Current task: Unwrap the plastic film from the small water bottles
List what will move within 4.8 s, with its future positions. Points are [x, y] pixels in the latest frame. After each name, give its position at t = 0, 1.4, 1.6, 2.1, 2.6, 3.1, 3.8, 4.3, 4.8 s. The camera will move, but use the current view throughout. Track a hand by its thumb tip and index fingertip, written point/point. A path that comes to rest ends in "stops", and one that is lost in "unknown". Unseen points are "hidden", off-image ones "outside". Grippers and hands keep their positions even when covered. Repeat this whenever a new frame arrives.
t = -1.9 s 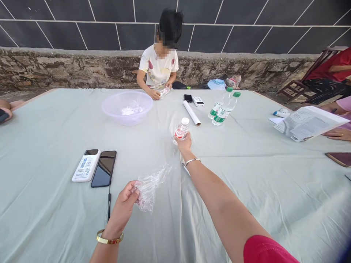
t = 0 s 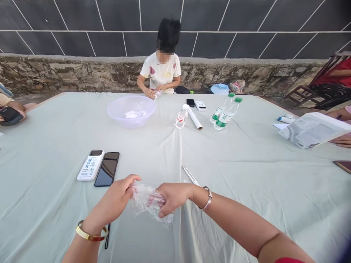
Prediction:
crumpled clear plastic film: [149, 201] [155, 223] [152, 207] [152, 198] [135, 137] hidden hidden hidden hidden
left hand: [135, 188]/[142, 186] [150, 204]/[148, 220] [147, 195]/[153, 200] [155, 196]/[151, 183] [136, 132]/[137, 131] [148, 139]/[148, 139] [158, 185]/[159, 187] stops
right hand: [161, 218]/[156, 211] [155, 216]/[156, 207] [160, 209]/[153, 192] [156, 206]/[153, 190] [168, 211]/[162, 204] [170, 210]/[162, 208] [168, 206]/[162, 205] stops

